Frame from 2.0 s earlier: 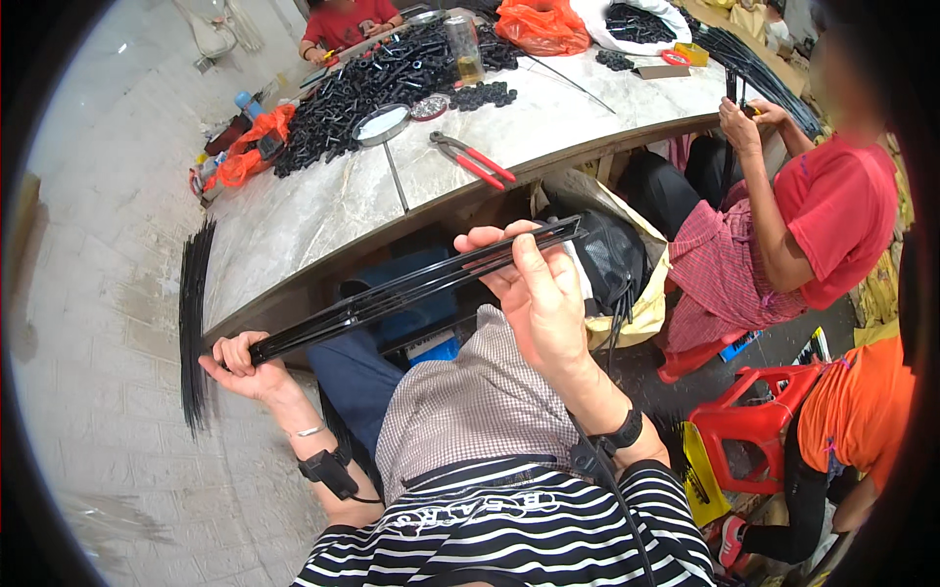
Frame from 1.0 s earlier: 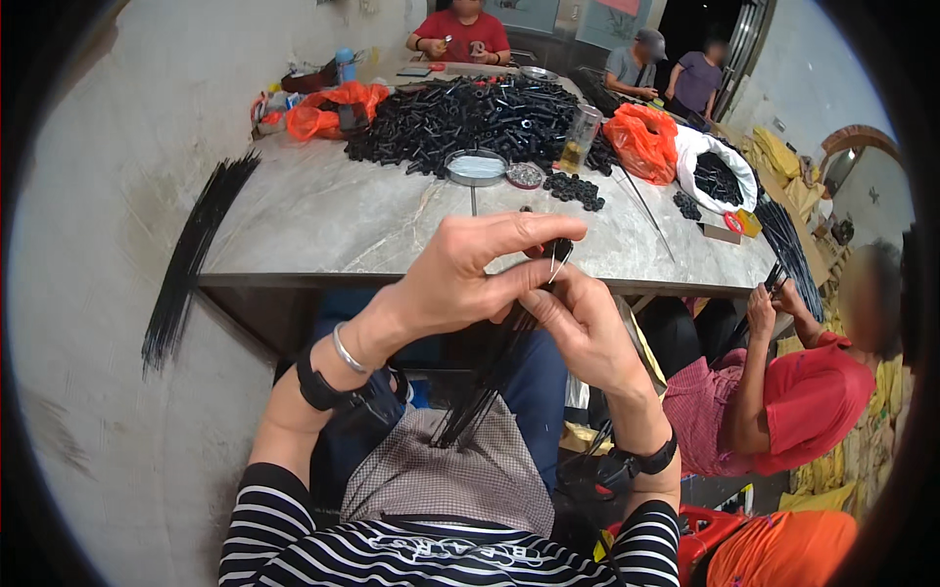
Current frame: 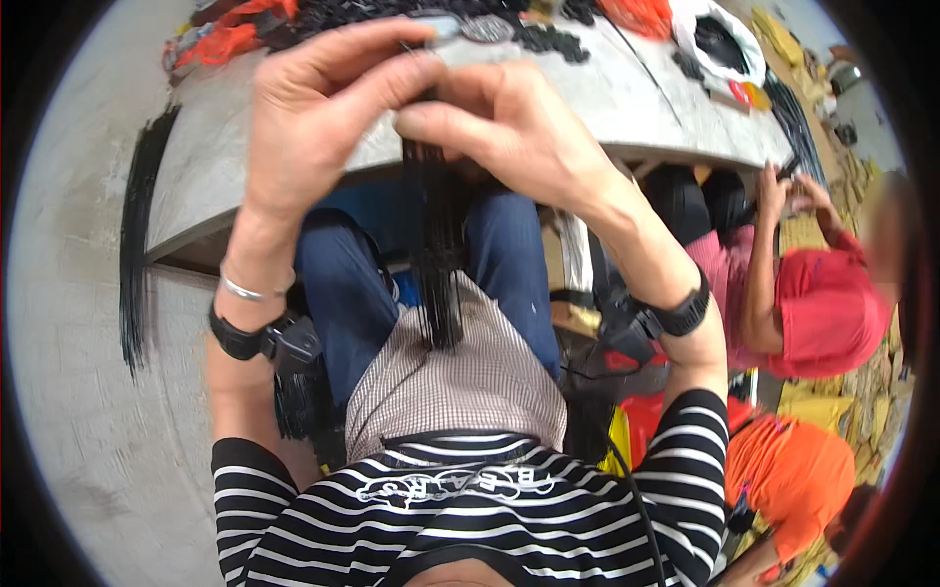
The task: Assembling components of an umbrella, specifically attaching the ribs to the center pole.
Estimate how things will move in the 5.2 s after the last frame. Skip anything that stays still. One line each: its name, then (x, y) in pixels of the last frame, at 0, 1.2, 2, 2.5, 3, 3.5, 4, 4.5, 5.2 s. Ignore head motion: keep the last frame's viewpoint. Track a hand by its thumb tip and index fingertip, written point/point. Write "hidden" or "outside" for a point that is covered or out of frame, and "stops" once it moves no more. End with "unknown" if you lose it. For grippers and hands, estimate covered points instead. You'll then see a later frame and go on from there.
bundle of black umbrella ribs: (432, 220) (431, 218) (440, 194) (410, 138) (410, 131) (408, 143) (411, 151) (408, 158) (420, 159)
left hand: (413, 70)/(428, 34) (442, 88)/(454, 69) (442, 97)/(457, 64) (412, 123)/(405, 81) (399, 125)/(395, 82) (393, 120)/(389, 81) (399, 122)/(390, 83) (398, 126)/(386, 81) (409, 125)/(397, 80)
right hand: (416, 130)/(413, 115) (453, 140)/(464, 139) (448, 137)/(471, 151) (581, 88)/(576, 87) (596, 84)/(598, 74) (595, 88)/(595, 94) (608, 87)/(604, 86) (601, 99)/(598, 89) (594, 93)/(584, 89)

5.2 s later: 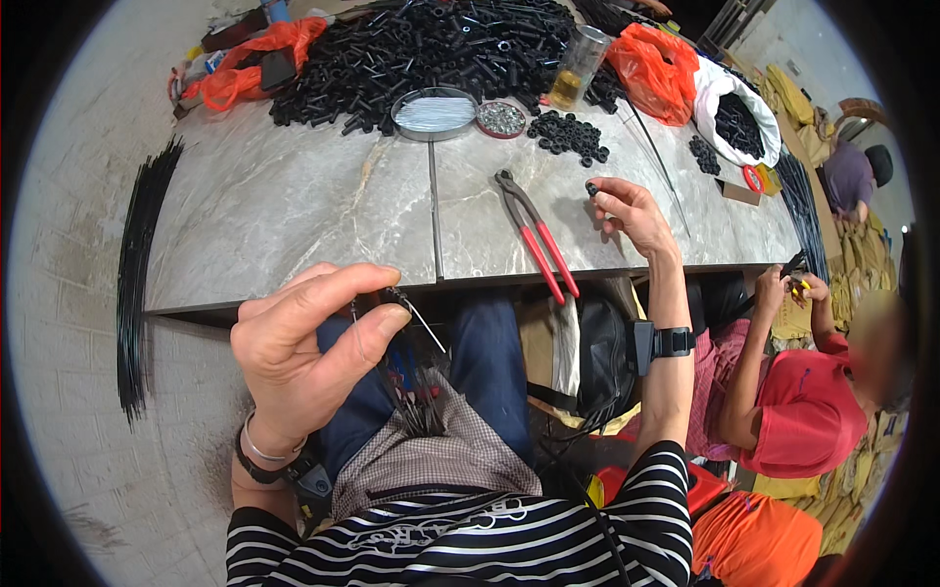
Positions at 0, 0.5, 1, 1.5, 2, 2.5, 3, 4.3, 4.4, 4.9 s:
bundle of black umbrella ribs: (408, 370) (410, 375) (409, 377) (395, 398) (397, 404) (377, 403) (373, 392) (368, 398) (368, 397) (374, 409)
black plastic notch ring: (592, 189) (593, 203) (593, 203) (581, 187) (432, 278) (403, 272) (388, 257) (370, 273) (368, 274) (377, 292)
left hand: (397, 318)/(384, 269) (399, 327)/(385, 277) (403, 320)/(388, 274) (435, 313)/(422, 258) (425, 301)/(412, 242) (391, 301)/(397, 246) (369, 278)/(377, 234) (362, 301)/(373, 252) (357, 302)/(371, 255) (361, 315)/(372, 255)
right hand: (599, 197)/(589, 188) (590, 204)/(607, 205) (610, 210)/(607, 198) (585, 200)/(579, 185) (457, 301)/(438, 266) (416, 298)/(392, 264) (400, 294)/(383, 239) (385, 305)/(397, 275) (388, 313)/(399, 286) (393, 321)/(400, 278)

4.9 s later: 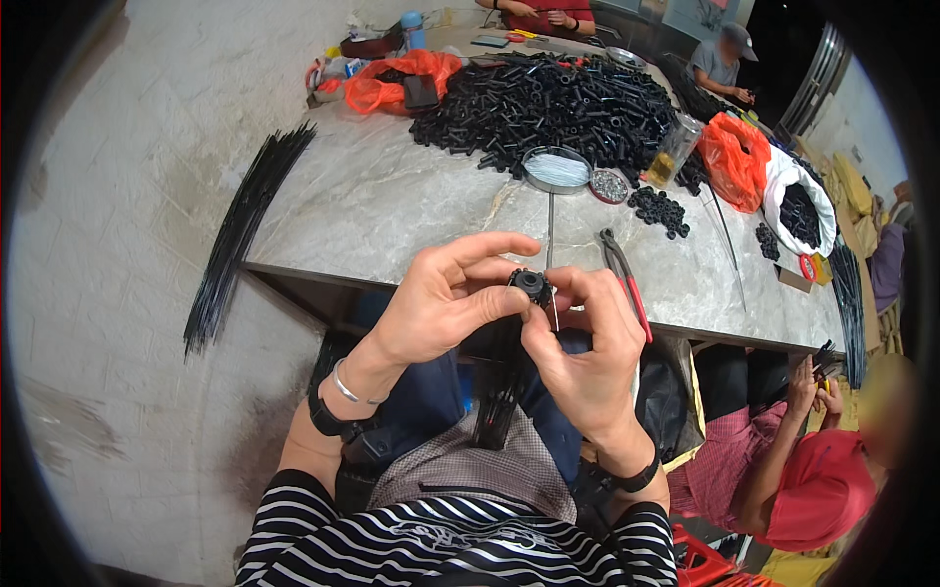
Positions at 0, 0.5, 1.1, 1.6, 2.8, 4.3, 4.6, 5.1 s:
bundle of black umbrella ribs: (505, 370) (503, 367) (502, 362) (503, 365) (506, 367) (494, 376) (485, 391) (457, 404)
black plastic notch ring: (530, 283) (527, 280) (518, 276) (524, 271) (542, 267) (531, 271) (522, 288) (484, 274)
left hand: (523, 293)/(535, 255) (519, 299)/(533, 264) (518, 290)/(531, 264) (517, 283)/(531, 249) (535, 293)/(544, 246) (528, 299)/(545, 261) (527, 317)/(545, 284) (472, 318)/(544, 244)
right hand: (537, 307)/(557, 273) (534, 304)/(552, 282) (529, 312)/(540, 291) (527, 306)/(544, 287) (533, 316)/(549, 285) (523, 310)/(542, 308) (508, 324)/(526, 313) (545, 353)/(564, 333)

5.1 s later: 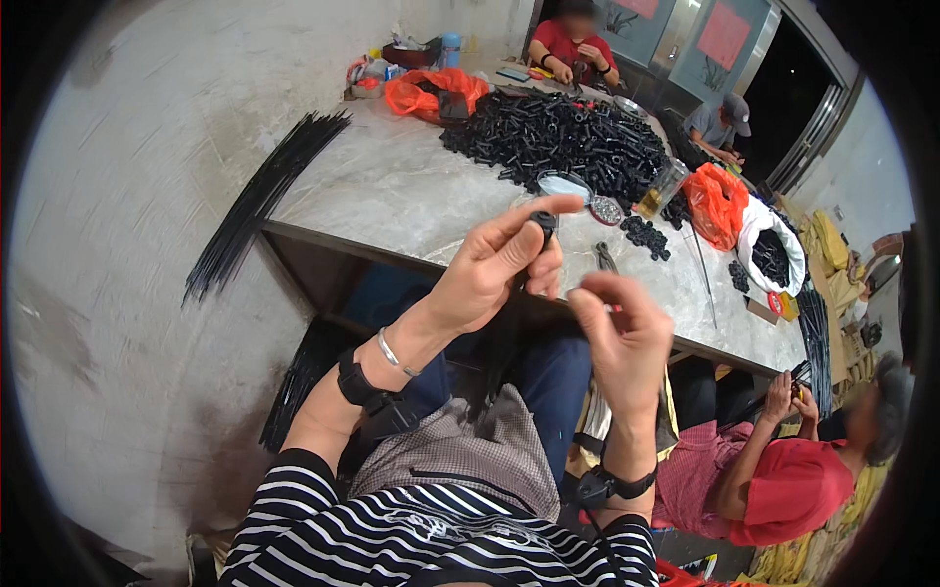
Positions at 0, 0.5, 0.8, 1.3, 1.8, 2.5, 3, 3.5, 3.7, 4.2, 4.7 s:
bundle of black umbrella ribs: (507, 326) (593, 358) (620, 394) (512, 321) (534, 309) (499, 331) (501, 337) stops
red-handled pincers: (607, 264) (607, 264) (607, 264) (607, 275) (630, 282) (564, 319) (562, 342) (547, 365) (548, 353) (549, 352) (548, 370)
black plastic notch ring: (542, 223) (660, 319) (656, 382) (497, 266) (540, 273) hidden hidden hidden hidden hidden hidden
left hand: (544, 239)/(582, 212) (666, 349)/(682, 263) (660, 418)/(685, 335) (503, 263)/(509, 235) (544, 272)/(550, 279) (520, 257)/(539, 281) (515, 271)/(537, 304) (518, 272)/(539, 306) (522, 278)/(539, 309) (515, 275)/(535, 307) (514, 277)/(535, 313)
right hand: (573, 299)/(587, 286) (649, 341)/(681, 316) (671, 386)/(660, 389) (585, 292)/(616, 286) (617, 301)/(616, 315) (588, 363)/(584, 322) (586, 378)/(594, 339) (547, 413)/(555, 389) (561, 381)/(560, 370) (558, 388)/(564, 372) (552, 422)/(534, 404)

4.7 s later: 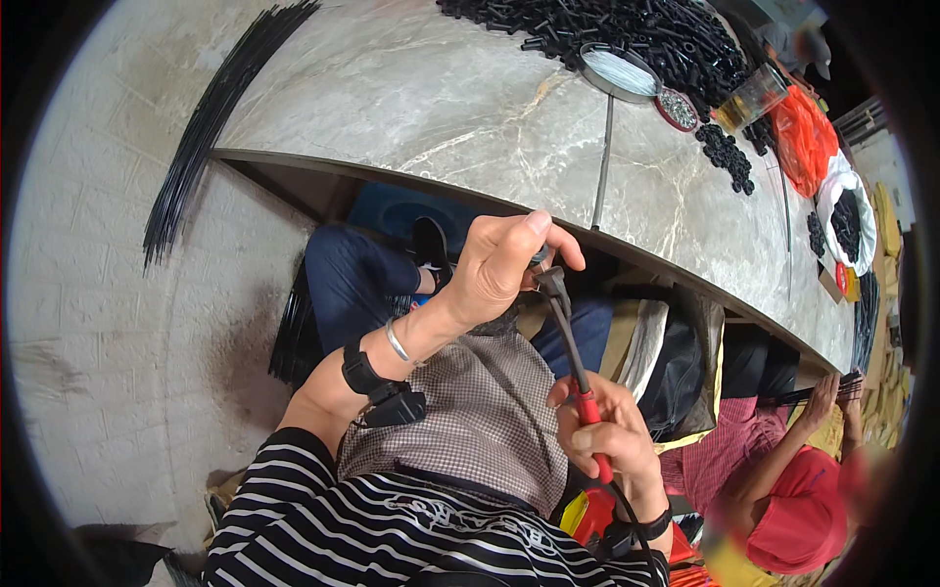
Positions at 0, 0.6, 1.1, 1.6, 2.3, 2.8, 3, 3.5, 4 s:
bundle of black umbrella ribs: (504, 311) (504, 316) (500, 317) (502, 288) (533, 250) (530, 238) (531, 238) (530, 247) (532, 302)
red-handled pincers: (579, 374) (564, 367) (568, 352) (586, 357) (672, 220) stops
black plastic notch ring: hidden hidden hidden (524, 212) (529, 213) (524, 220) (526, 218) (524, 225) (531, 255)
left hand: (538, 213)/(570, 266) (540, 216)/(561, 277) (539, 218)/(561, 280) (519, 172)/(559, 193) (519, 233)/(556, 220) (519, 240)/(550, 227) (521, 241)/(552, 225) (522, 244)/(547, 233) (529, 284)/(555, 257)
right hand: (572, 440)/(553, 399) (563, 415)/(538, 376) (564, 405)/(571, 358) (597, 383)/(577, 377) (698, 135)/(698, 132) (685, 122)/(686, 122) (681, 126)/(686, 129) (695, 113)/(689, 121) (721, 162)/(708, 156)

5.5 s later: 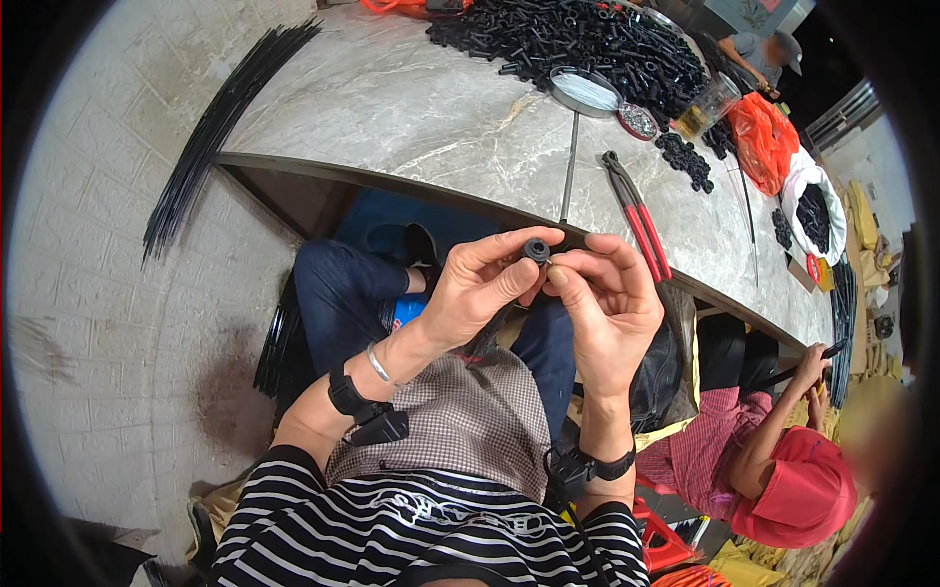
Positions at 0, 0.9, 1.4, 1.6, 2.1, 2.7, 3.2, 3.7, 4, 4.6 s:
bundle of black umbrella ribs: (492, 326) (491, 329) (482, 300) (467, 280) (462, 279) (459, 295) (456, 304) (477, 292) (468, 294) (470, 308)
red-handled pincers: (636, 214) (636, 214) (627, 200) (634, 198) (546, 320) (536, 320) (534, 331) (518, 334) (524, 338) (555, 341)
black plastic notch ring: (536, 252) (534, 257) (512, 223) (498, 196) (478, 215) (475, 228) (467, 241) (459, 252) (468, 251) (486, 248)
left hand: (536, 267)/(557, 234) (535, 270)/(558, 248) (513, 231)/(531, 228) (484, 172)/(524, 205) (473, 187)/(506, 219) (465, 194)/(508, 233) (466, 213)/(503, 250) (452, 207)/(474, 244) (464, 211)/(493, 232) (476, 210)/(515, 250)
right hand: (560, 275)/(587, 237) (549, 269)/(566, 246) (611, 230)/(638, 195) (634, 219)/(655, 203) (568, 348)/(541, 328) (558, 344)/(532, 332) (554, 353)/(530, 358) (535, 357)/(528, 384) (544, 366)/(518, 358) (566, 360)/(549, 367)

